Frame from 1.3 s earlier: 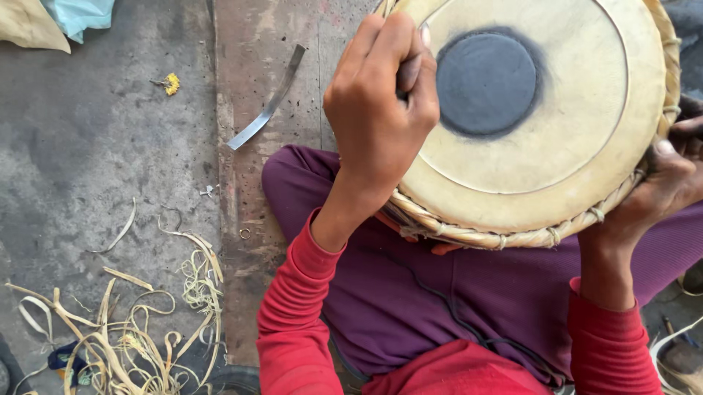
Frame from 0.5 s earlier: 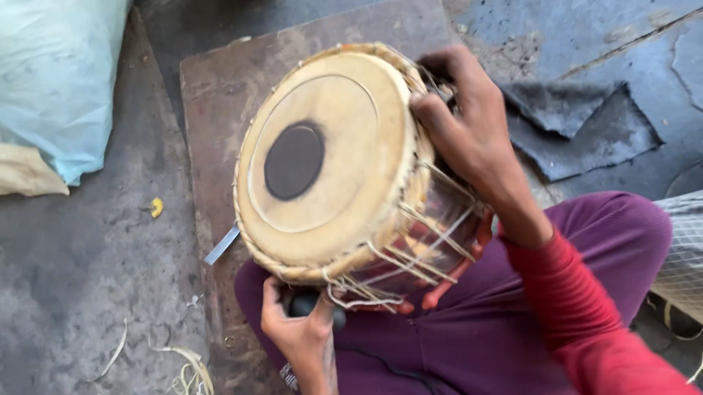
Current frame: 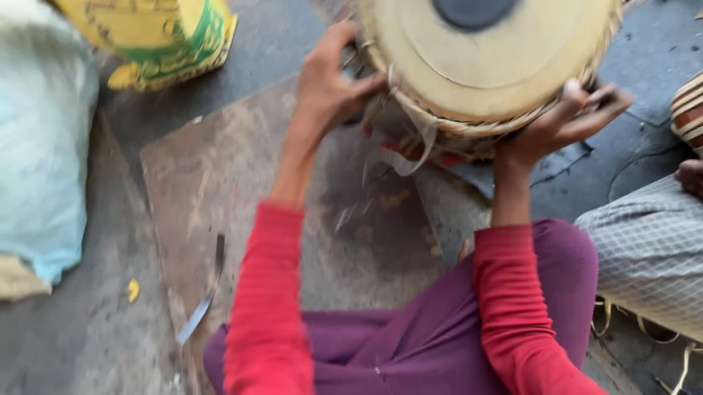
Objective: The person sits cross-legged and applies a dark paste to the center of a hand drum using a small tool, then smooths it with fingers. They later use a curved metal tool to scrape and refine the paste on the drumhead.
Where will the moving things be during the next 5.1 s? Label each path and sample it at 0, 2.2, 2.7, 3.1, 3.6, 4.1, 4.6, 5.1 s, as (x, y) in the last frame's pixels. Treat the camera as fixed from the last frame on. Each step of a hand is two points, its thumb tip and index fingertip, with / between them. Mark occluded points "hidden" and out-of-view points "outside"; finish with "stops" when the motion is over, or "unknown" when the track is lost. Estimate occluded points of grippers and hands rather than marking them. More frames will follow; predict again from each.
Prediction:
large drum with metal body and red fittings: (483, 55) (406, 22) (406, 22) (406, 22) hidden hidden hidden hidden
small tabla drum with braided rim and leather straps: hidden hidden hidden (348, 151) (391, 272) (368, 285) stops
smooth black polishing stone: (351, 112) (333, 214) (337, 209) (281, 229) (293, 231) (295, 226) (300, 225) (301, 224)
left hand: (407, 75)/(370, 32) (337, 206)/(333, 216) (341, 201)/(335, 209) (260, 192)/(269, 197) (305, 195)/(302, 197) (315, 204)/(309, 199) stops

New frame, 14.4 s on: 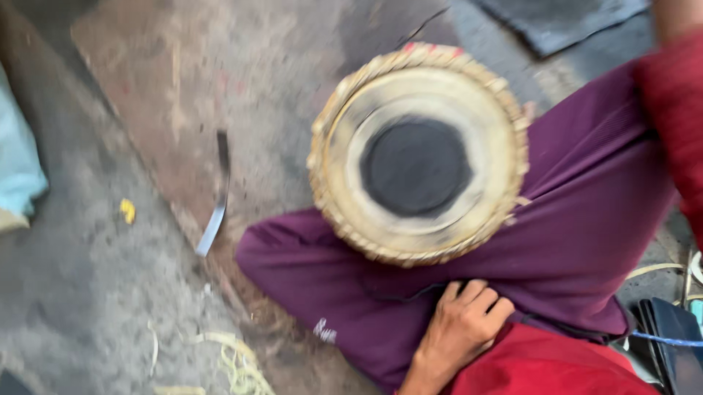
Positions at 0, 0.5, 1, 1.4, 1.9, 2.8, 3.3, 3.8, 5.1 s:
left hand: (511, 315)/(506, 313) (303, 103)/(287, 89) (521, 231)/(486, 144) (490, 275)/(457, 182) (368, 83)/(340, 21) (397, 80)/(393, 44) (395, 82)/(392, 47) stops

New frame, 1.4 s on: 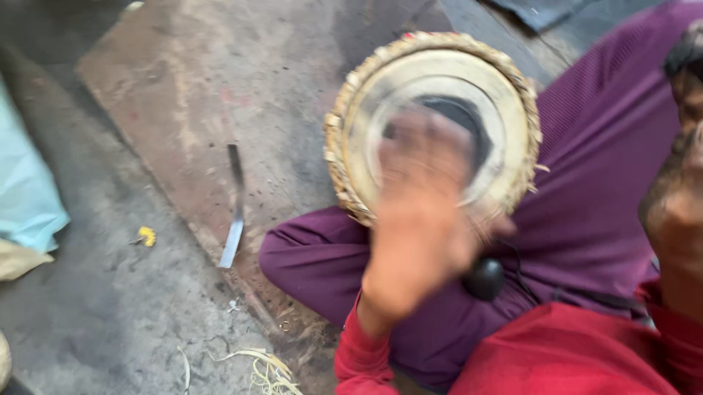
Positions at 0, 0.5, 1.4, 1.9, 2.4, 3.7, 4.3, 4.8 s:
left hand: (511, 242)/(466, 158) (369, 76)/(336, 21) (395, 71)/(387, 38) (394, 72)/(386, 41) (395, 70)/(385, 38) (396, 71)/(384, 43) (394, 78)/(389, 45) (395, 79)/(391, 47)
right hand: (627, 99)/(626, 57) (493, 171)/(484, 144) (491, 195)/(471, 187) (494, 187)/(485, 180) (511, 162)/(492, 154) (507, 194)/(471, 165) (498, 198)/(456, 168) (493, 204)/(454, 176)

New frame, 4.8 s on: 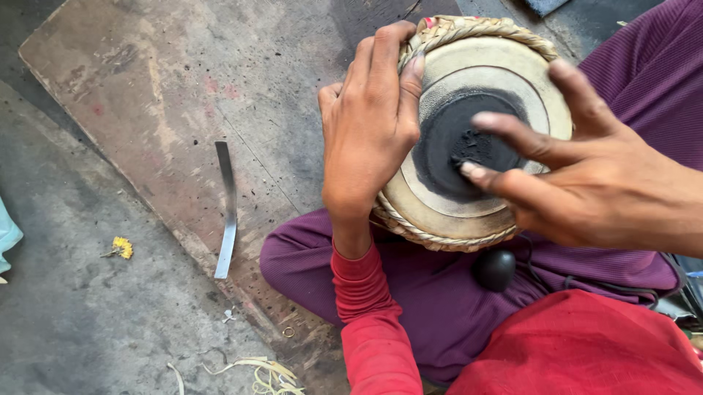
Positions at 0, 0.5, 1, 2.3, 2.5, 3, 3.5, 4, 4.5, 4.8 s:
left hand: (414, 65)/(410, 29) (416, 67)/(410, 29) (418, 66)/(411, 29) (415, 70)/(410, 34) (417, 70)/(410, 33) (419, 72)/(412, 36) (414, 70)/(408, 47) (413, 67)/(406, 44) (419, 68)/(412, 33) (422, 71)/(414, 36)
right hand: (515, 198)/(475, 170) (509, 198)/(472, 172) (511, 191)/(472, 176) (514, 175)/(478, 148) (517, 205)/(473, 174) (532, 186)/(498, 156) (537, 176)/(508, 147) (533, 178)/(504, 162) (530, 189)/(496, 174) (538, 187)/(505, 155)

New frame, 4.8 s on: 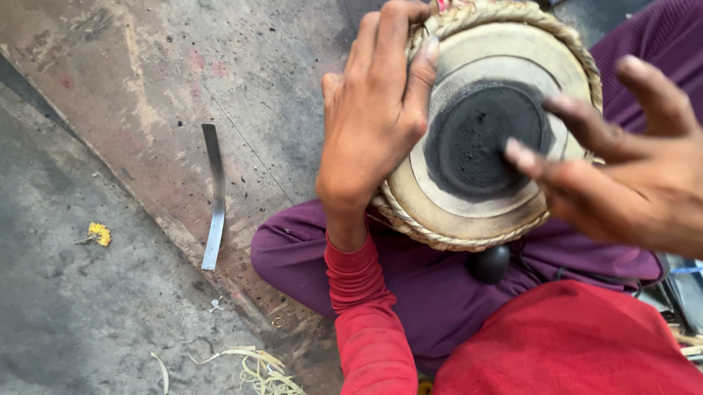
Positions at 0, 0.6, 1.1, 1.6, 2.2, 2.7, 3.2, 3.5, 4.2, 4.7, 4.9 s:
small tabla drum with braided rim and leather straps: (485, 127) (485, 128) (487, 127) (486, 129) (486, 124) (483, 126) (484, 126) (484, 126) (479, 113) (481, 120) (481, 121)
left hand: (429, 51)/(422, 11) (429, 51)/(422, 21) (429, 55)/(425, 12) (430, 56)/(424, 16) (429, 51)/(423, 11) (425, 50)/(420, 15) (425, 51)/(421, 15) (424, 53)/(419, 17) (391, 64)/(370, 41) (420, 36)/(409, 3) (417, 40)/(410, 7)
right hand: (539, 179)/(508, 145) (529, 182)/(499, 153) (532, 153)/(507, 119) (515, 172)/(490, 144) (508, 170)/(489, 143) (509, 191)/(483, 174) (520, 164)/(509, 141) (503, 197)/(476, 177) (574, 74)/(598, 30) (543, 165)/(503, 167) (545, 165)/(517, 163)

